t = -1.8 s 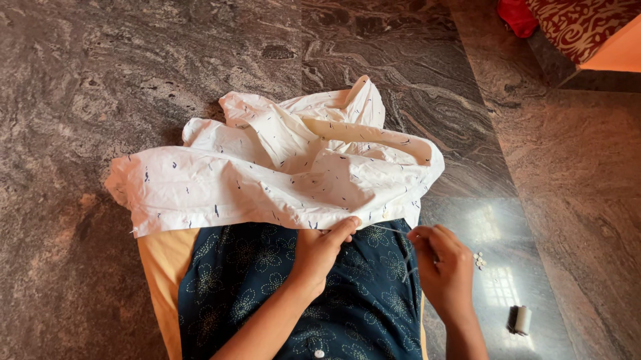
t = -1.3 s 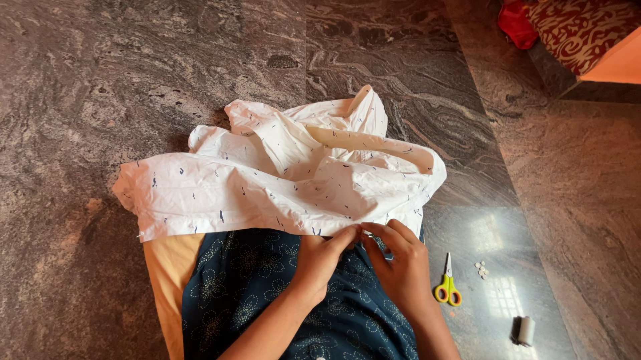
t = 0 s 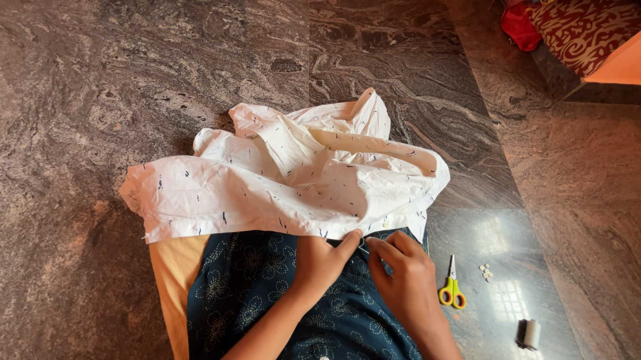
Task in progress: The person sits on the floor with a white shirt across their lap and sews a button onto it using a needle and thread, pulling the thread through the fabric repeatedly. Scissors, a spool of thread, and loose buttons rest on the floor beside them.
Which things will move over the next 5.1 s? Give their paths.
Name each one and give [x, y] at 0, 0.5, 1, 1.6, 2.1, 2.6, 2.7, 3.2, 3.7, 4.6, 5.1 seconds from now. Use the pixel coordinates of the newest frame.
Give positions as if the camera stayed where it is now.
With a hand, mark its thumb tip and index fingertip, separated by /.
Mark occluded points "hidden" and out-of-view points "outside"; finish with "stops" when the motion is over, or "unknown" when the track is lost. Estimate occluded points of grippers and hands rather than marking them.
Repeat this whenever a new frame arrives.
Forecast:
needle with white thread: [365, 238] [361, 237] [359, 236] [363, 234] [362, 234] [365, 243] [363, 243] [372, 240] [374, 238] [378, 242] [402, 243]
left hand: [357, 233]/[352, 226] [357, 234]/[352, 228] [355, 236]/[350, 233] [357, 240]/[352, 235] [358, 236]/[348, 239] [357, 231]/[354, 230] [354, 231]/[352, 231] [358, 230]/[359, 229] [357, 227]/[361, 227] [366, 231]/[369, 231] [351, 218]/[353, 219]
right hand: [373, 255]/[371, 240] [368, 254]/[367, 240] [366, 252]/[361, 238] [367, 246]/[365, 237] [363, 243]/[370, 240] [328, 271]/[330, 258] [342, 253]/[341, 238] [366, 240]/[368, 236] [371, 239]/[371, 232] [374, 243]/[374, 235] [404, 249]/[404, 247]

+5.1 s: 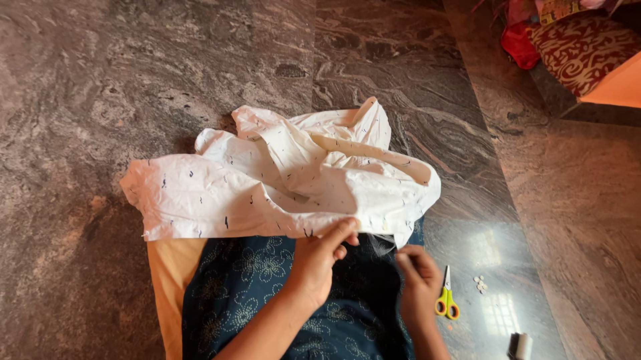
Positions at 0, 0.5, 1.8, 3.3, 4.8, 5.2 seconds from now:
needle with white thread: [398, 251] [507, 279] [393, 260] [359, 248] [361, 251] [365, 251]
left hand: [349, 225]/[351, 226] [350, 224]/[348, 223] [349, 231]/[347, 231] [351, 232]/[351, 233] [352, 238]/[353, 241] [351, 240]/[353, 242]
right hand: [399, 257]/[399, 255] [519, 287]/[517, 287] [407, 266]/[405, 261] [363, 250]/[362, 244] [363, 255]/[361, 248] [366, 253]/[367, 251]

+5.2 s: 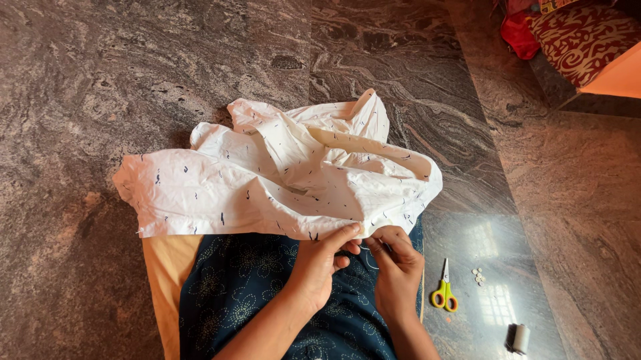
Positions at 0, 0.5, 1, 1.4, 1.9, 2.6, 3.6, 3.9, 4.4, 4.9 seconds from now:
needle with white thread: [368, 240] [368, 239] [363, 239] [453, 275] [556, 300] [353, 235] [343, 247] [345, 241] [352, 238] [351, 242]
left hand: [354, 228]/[355, 230] [356, 227]/[357, 228] [354, 227]/[356, 228] [342, 221]/[341, 221] [342, 219]/[337, 218] [341, 228]/[344, 226] [342, 230]/[345, 229] [341, 230]/[343, 228] [345, 229]/[346, 229] [347, 233]/[347, 235]
right hand: [369, 242]/[370, 240] [368, 242]/[370, 240] [365, 242]/[364, 238] [459, 271]/[458, 265] [563, 306]/[565, 307] [352, 242]/[354, 222] [346, 259]/[338, 250] [348, 247]/[345, 240] [352, 242]/[352, 242] [354, 246]/[349, 241]

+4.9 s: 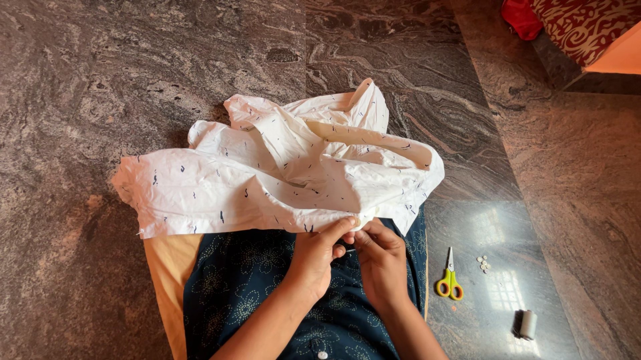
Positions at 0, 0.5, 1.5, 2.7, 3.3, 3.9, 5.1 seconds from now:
needle with white thread: [356, 231] [356, 232] [370, 233] [372, 230] [373, 229] [378, 230] [374, 223]
left hand: [351, 222]/[351, 224] [350, 223]/[352, 223] [359, 220]/[358, 222] [357, 223]/[357, 224] [359, 223]/[358, 223] [366, 221]/[367, 220] [361, 220]/[365, 220]
right hand: [359, 234]/[353, 230] [361, 233]/[356, 227] [371, 232]/[367, 226] [378, 235]/[379, 227] [383, 232]/[383, 224] [380, 233]/[382, 224] [381, 226]/[394, 222]

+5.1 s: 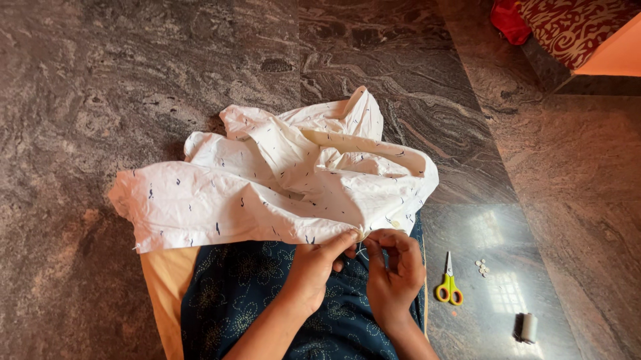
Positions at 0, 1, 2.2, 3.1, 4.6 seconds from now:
needle with white thread: [364, 239] [348, 230] [579, 254] [359, 237] [358, 236]
left hand: [351, 236]/[356, 236] [344, 230]/[344, 237] [345, 225]/[344, 226] [345, 225]/[346, 225] [345, 227]/[346, 238]
right hand: [371, 242]/[383, 238] [354, 238]/[355, 232] [607, 254]/[608, 250] [353, 250]/[367, 223] [364, 243]/[362, 238]

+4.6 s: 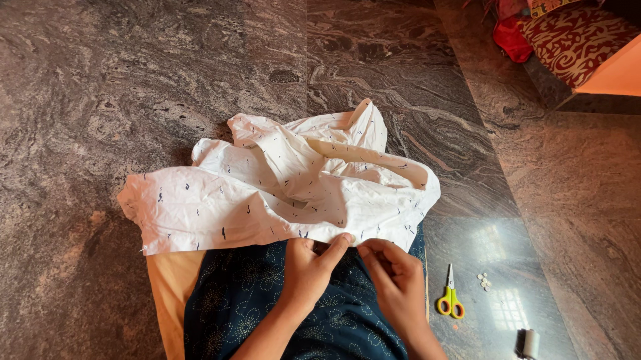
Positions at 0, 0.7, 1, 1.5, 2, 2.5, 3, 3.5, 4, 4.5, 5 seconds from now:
needle with white thread: [359, 247] [380, 236] [367, 241] [361, 243] [359, 242] [357, 239] [360, 243] [350, 255] [345, 253] [381, 255] [509, 276]
left hand: [347, 238]/[348, 249] [349, 242]/[347, 250] [347, 240]/[349, 245] [347, 242]/[348, 253] [349, 244]/[350, 246] [351, 241]/[346, 241] [351, 240]/[354, 239] [344, 241]/[344, 250] [344, 239]/[348, 244] [344, 235]/[344, 246] [342, 231]/[351, 232]
right hand: [365, 254]/[363, 249] [384, 247]/[381, 239] [376, 253]/[372, 240] [372, 253]/[368, 242] [371, 253]/[365, 240] [371, 252]/[363, 235] [366, 247]/[372, 236] [321, 269]/[321, 244] [350, 248]/[348, 236] [388, 258]/[385, 253] [517, 285]/[513, 285]

